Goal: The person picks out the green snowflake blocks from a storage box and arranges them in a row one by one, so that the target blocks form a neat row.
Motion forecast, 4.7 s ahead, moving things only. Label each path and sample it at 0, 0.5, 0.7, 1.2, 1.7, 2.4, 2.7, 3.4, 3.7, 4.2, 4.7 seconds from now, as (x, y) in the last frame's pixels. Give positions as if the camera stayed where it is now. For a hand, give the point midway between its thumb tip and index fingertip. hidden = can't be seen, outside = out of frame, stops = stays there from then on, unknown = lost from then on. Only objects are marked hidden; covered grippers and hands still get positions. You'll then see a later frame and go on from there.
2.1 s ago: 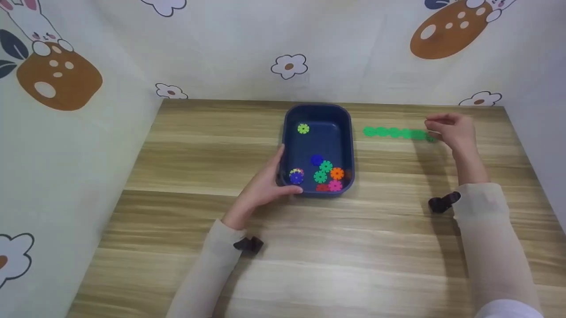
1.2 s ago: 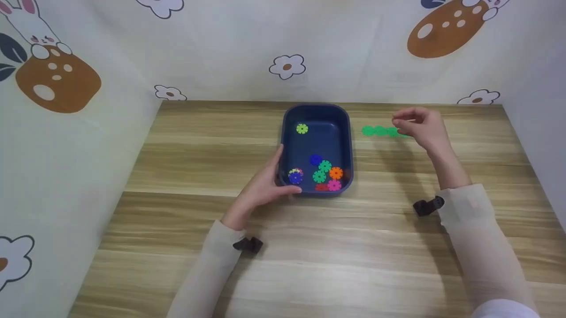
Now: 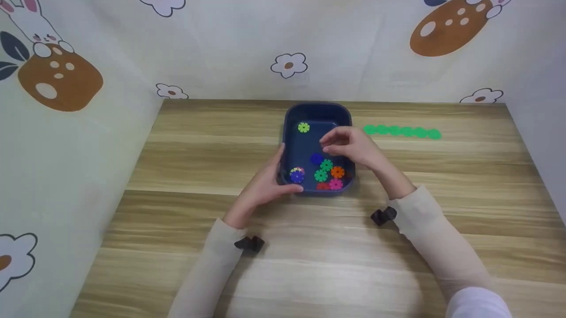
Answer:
green snowflake block: (320, 176) (317, 179) (313, 184) (309, 185) (305, 184) (302, 179) (309, 167) (349, 129) (373, 119) (410, 113) (439, 116)
right hand: (319, 149) (303, 170) (303, 178) (310, 184) (306, 184) (301, 176) (309, 164) (349, 127) (373, 117) (412, 112) (444, 118)

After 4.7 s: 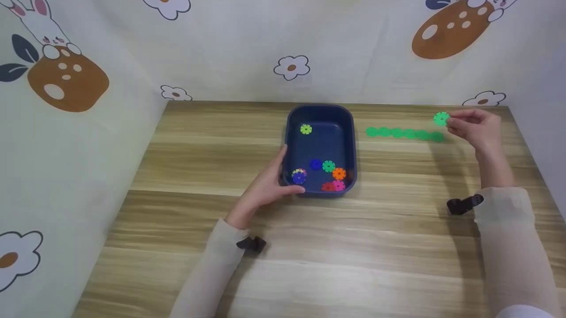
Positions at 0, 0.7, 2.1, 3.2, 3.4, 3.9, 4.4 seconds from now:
green snowflake block: (441, 118) (455, 136) (450, 137) stops
right hand: (446, 120) (456, 138) (452, 131) (421, 112) (410, 110) (382, 117) (352, 130)

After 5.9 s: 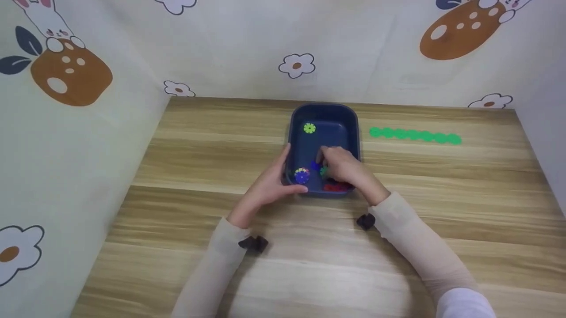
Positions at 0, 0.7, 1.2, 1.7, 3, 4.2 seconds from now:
green snowflake block: (325, 171) (309, 180) (307, 169) (326, 155) (456, 113) (468, 139)
right hand: (318, 173) (307, 180) (305, 169) (325, 154) (458, 112) (470, 140)

